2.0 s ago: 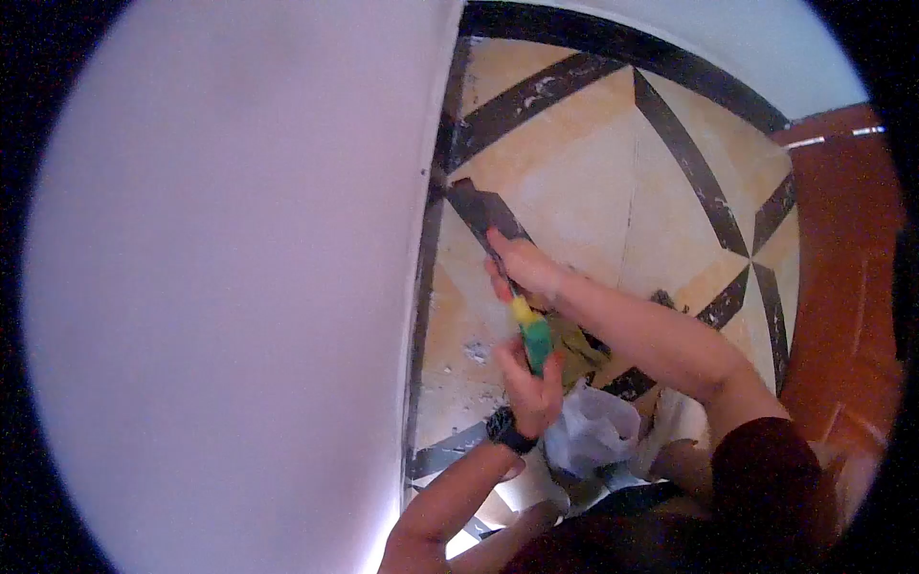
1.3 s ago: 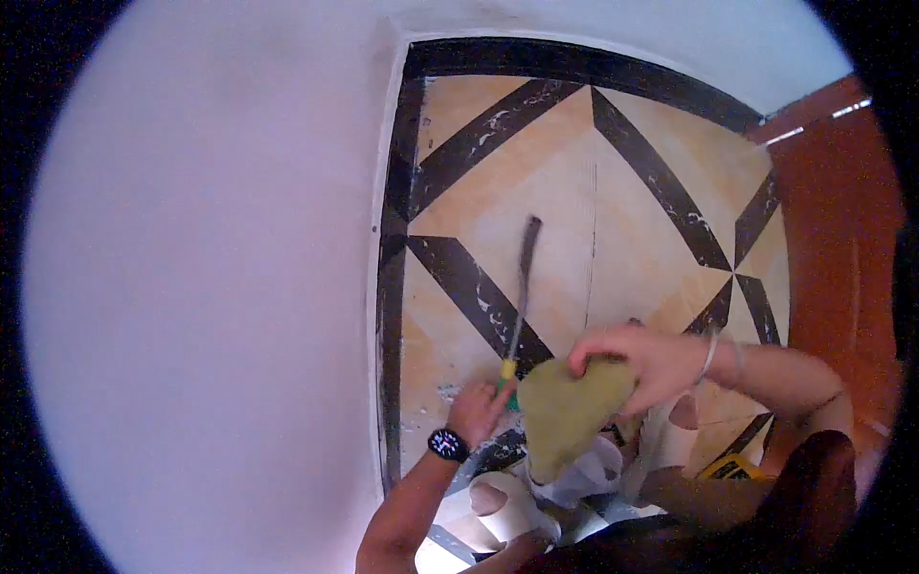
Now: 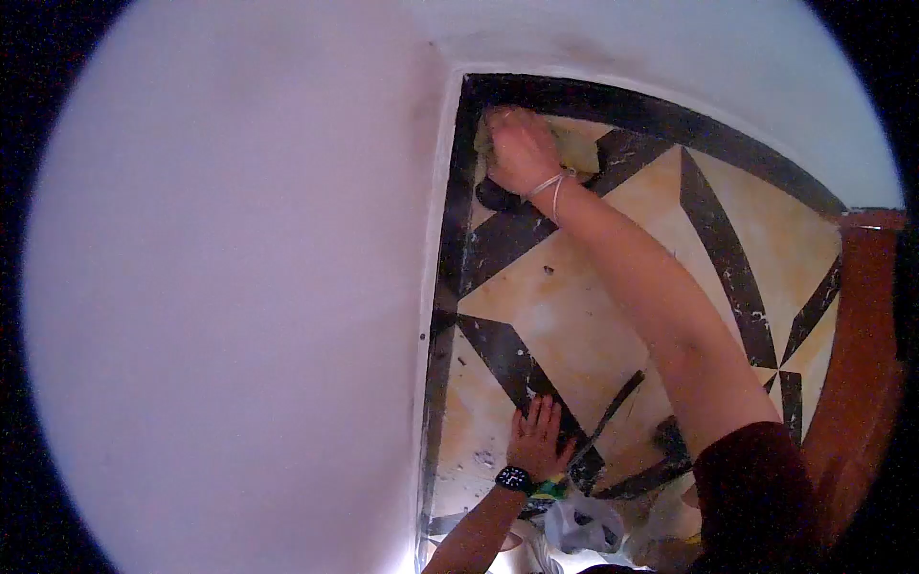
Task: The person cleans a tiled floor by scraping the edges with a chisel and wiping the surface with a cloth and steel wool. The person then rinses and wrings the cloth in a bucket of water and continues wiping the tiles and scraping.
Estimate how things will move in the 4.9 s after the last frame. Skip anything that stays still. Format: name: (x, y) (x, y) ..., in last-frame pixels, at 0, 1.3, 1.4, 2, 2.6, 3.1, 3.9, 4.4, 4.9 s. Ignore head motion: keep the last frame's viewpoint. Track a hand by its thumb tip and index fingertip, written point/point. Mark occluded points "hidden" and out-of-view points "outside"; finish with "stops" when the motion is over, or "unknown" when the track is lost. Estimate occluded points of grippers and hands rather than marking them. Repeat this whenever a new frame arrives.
metal scraper with green and yellow handle: (592, 442) (569, 456) (578, 452) (513, 239) (481, 228) (494, 233) (510, 420) (569, 458) (566, 463)
olive green cloth with black trim: (553, 155) (520, 366) (520, 366) (520, 366) (520, 366) (520, 366) (514, 350) (524, 300) (493, 194)
left hand: (572, 438)/(553, 403) (554, 456)/(553, 444) (560, 485)/(566, 468) (493, 308)/(520, 299) (447, 289)/(466, 284) (467, 299)/(486, 295) (510, 499)/(513, 488) (523, 500)/(518, 487) (551, 389)/(534, 368)
right hand: (504, 156)/(493, 124) (572, 431)/(570, 443) (573, 432)/(573, 452) (492, 181)/(489, 186) (465, 169)/(462, 177) (477, 180)/(474, 182) (545, 302)/(559, 278) (547, 191)/(562, 163) (467, 117)/(464, 103)

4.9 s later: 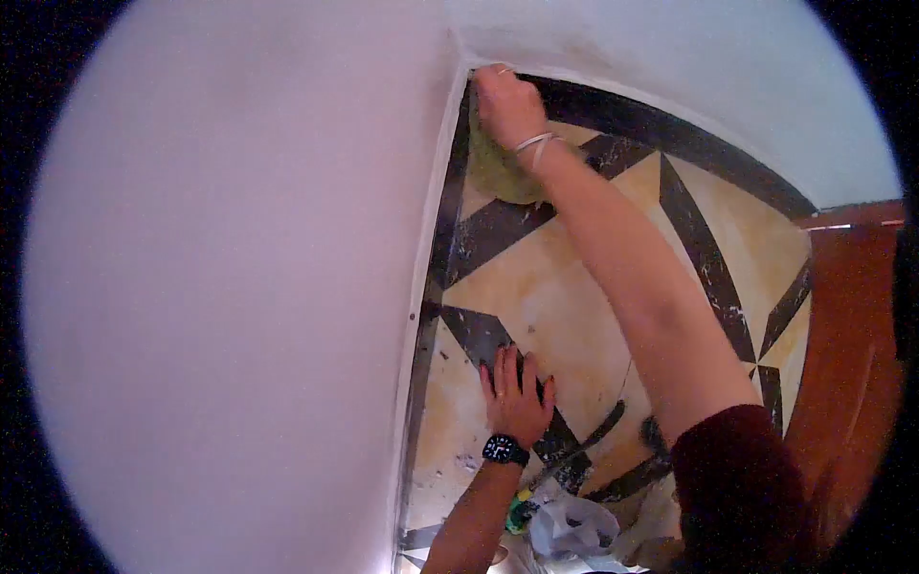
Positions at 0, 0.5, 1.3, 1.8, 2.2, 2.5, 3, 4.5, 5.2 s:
olive green cloth with black trim: (508, 161) (514, 167) (517, 160) (513, 167) (523, 175) (522, 175) (541, 297) (522, 405) (475, 453)
left hand: (548, 378)/(528, 357) (548, 378)/(529, 358) (546, 380)/(528, 358) (547, 381)/(528, 359) (549, 380)/(529, 357) (548, 381)/(528, 359) (548, 384)/(526, 358) (590, 517)/(602, 479) (557, 547)/(570, 532)
right hand: (484, 93)/(484, 79) (496, 109)/(486, 92) (504, 85)/(527, 100) (491, 96)/(507, 111) (487, 176)/(481, 149) (505, 144)/(502, 114) (502, 276)/(496, 269) (465, 410)/(451, 399) (470, 423)/(468, 391)

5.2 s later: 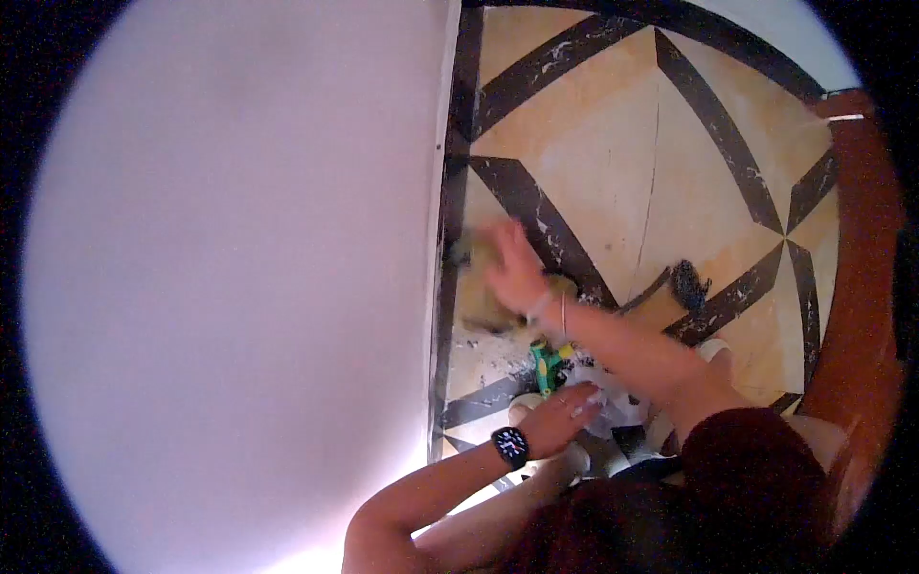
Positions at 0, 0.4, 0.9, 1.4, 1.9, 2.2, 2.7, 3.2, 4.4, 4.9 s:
olive green cloth with black trim: (494, 287) (475, 296) (486, 154) (483, 261) (485, 123) (485, 111) (489, 130) (490, 127) (482, 214) (482, 320)
left hand: (584, 419)/(597, 401) (510, 419)/(510, 397) (458, 421)/(457, 408) (453, 420)/(452, 409) (452, 416)/(450, 403) (449, 411)/(442, 394) (460, 405)/(443, 382) (461, 407)/(443, 382) (472, 409)/(458, 383) (473, 410)/(453, 382)
right hand: (490, 261)/(485, 226) (437, 291)/(441, 275) (455, 96)/(466, 86) (481, 203)/(496, 189) (464, 81)/(471, 72) (463, 79)/(463, 72) (467, 76)/(467, 72) (472, 66)/(472, 65) (461, 155)/(458, 148) (454, 326)/(453, 319)

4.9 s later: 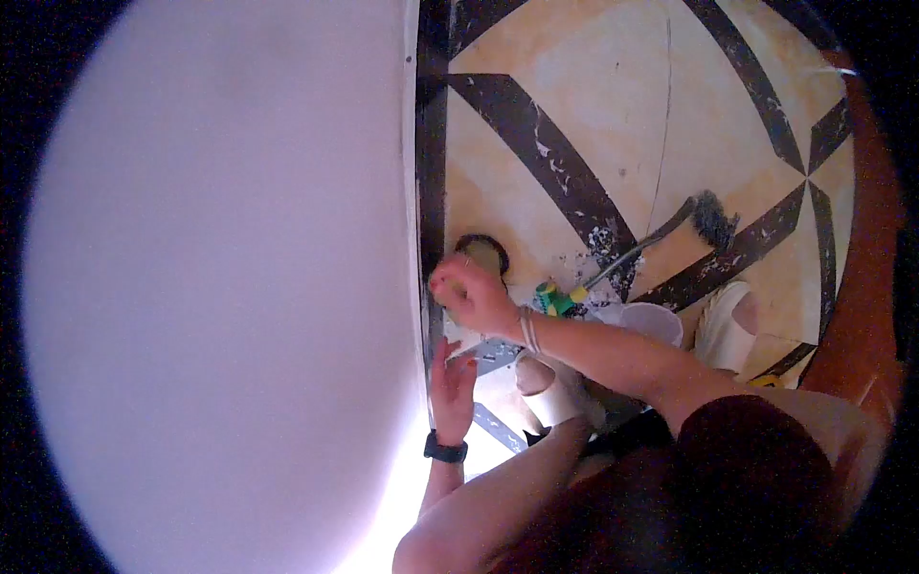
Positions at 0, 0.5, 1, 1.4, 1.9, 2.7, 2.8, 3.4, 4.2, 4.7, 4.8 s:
metal scraper with green and yellow handle: (612, 267) (612, 267) (613, 273) (456, 345) (468, 360) (484, 341) (480, 327) (476, 337) (517, 356) (498, 382) (497, 389)
olive green cloth with black trim: (474, 270) (498, 259) (501, 233) (501, 233) (501, 233) (501, 233) (501, 233) (501, 233) (563, 54) (504, 294) (488, 318)
left hand: (472, 370)/(449, 340) (537, 367)/(533, 331) (566, 328)/(566, 301) (473, 405)/(464, 390) (492, 406)/(484, 407) (509, 389)/(506, 393) (507, 382)/(502, 383) (511, 379)/(497, 381) (501, 416)/(490, 410) (498, 446)/(488, 452) (497, 450)/(489, 457)
right hand: (441, 280)/(440, 273) (471, 240)/(470, 225) (662, 256)/(660, 241) (455, 311)/(445, 307) (450, 318)/(450, 322) (453, 281)/(455, 280) (446, 275)/(455, 279) (447, 295)/(464, 291) (574, 53)/(575, 22) (477, 318)/(472, 299) (474, 304)/(475, 284)

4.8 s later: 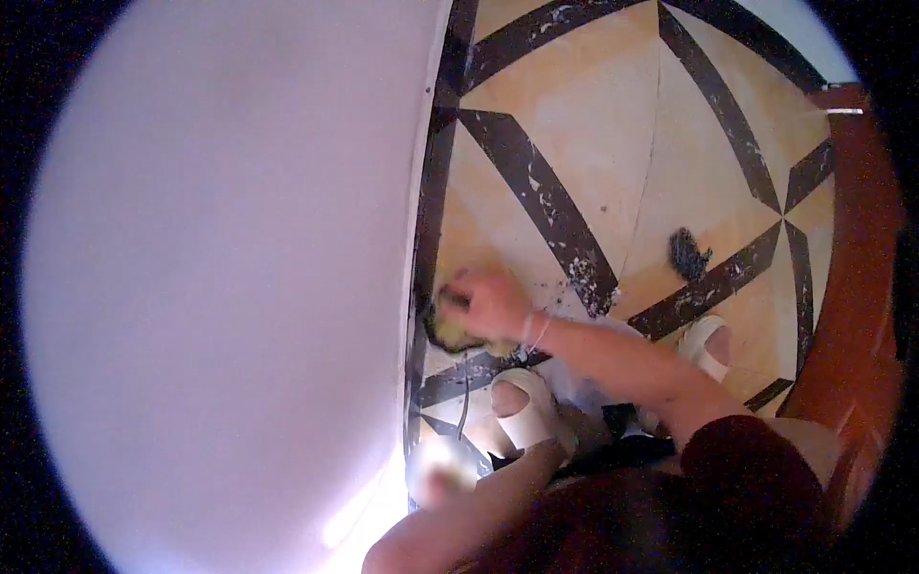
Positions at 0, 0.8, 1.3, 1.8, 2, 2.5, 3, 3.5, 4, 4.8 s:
metal scraper with green and yellow handle: (464, 402) (474, 409) (471, 406) (466, 403) (468, 435) stops
olive green cloth with black trim: (462, 323) (458, 294) (516, 113) (498, 317) (520, 302) (609, 126) (738, 321) (743, 218) (655, 346) (597, 382)
left hand: (461, 463)/(452, 469) (470, 451)/(460, 446) (464, 446)/(456, 434) (454, 424)/(456, 409) (451, 423)/(452, 412) (465, 383)/(465, 371) (534, 338)/(518, 268) (534, 339)/(518, 264) (495, 503)/(500, 468) (516, 394)/(502, 367)
right hand: (450, 309)/(452, 291) (416, 310)/(417, 289) (476, 80)/(478, 58) (453, 343)/(443, 325) (466, 265)/(444, 241) (590, 83)/(585, 62) (775, 308)/(786, 315) (705, 193)/(705, 169) (613, 343)/(608, 315) (554, 402)/(545, 386)

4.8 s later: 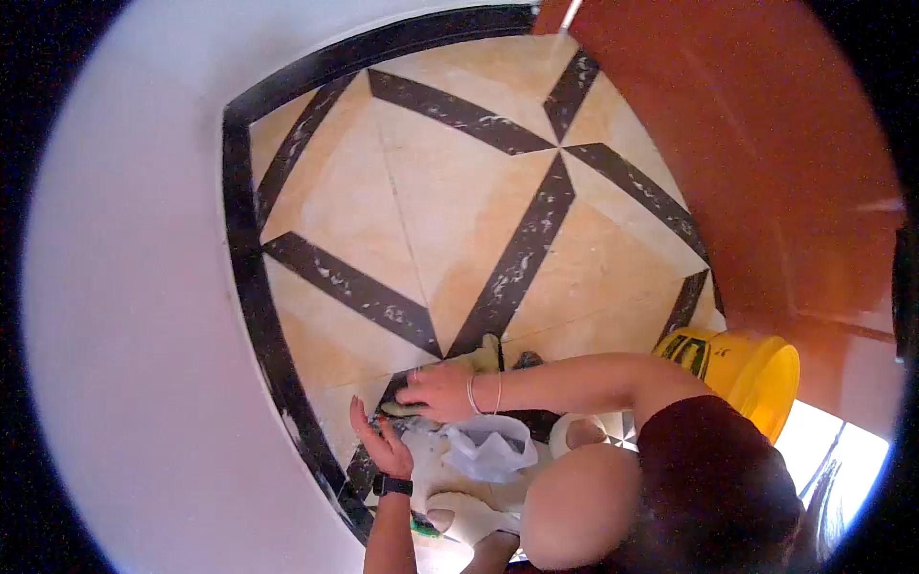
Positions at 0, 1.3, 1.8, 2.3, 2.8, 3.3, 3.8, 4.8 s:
olive green cloth with black trim: (457, 373) (500, 353) (482, 367) (486, 356) (487, 350) (466, 364) (463, 365) (462, 434)
dark steel wool ball: (527, 362) (527, 362) (527, 362) (532, 437) (450, 167) (396, 182) (410, 242) (412, 271)
white plastic bag: (488, 446) (488, 446) (496, 463) (490, 476) stops
left hand: (385, 420)/(360, 401) (432, 397)/(418, 369) (468, 477)/(492, 456) (461, 473)/(467, 459) (484, 359)/(485, 333) (461, 387)/(445, 368) (461, 388)/(447, 369) (465, 453)/(458, 433)
right hand: (425, 411)/(408, 401) (487, 368)/(472, 353) (466, 355)/(460, 342) (538, 450)/(539, 433) (442, 167)/(447, 152) (408, 199)/(394, 194) (411, 224)/(395, 224) (415, 285)/(409, 277)

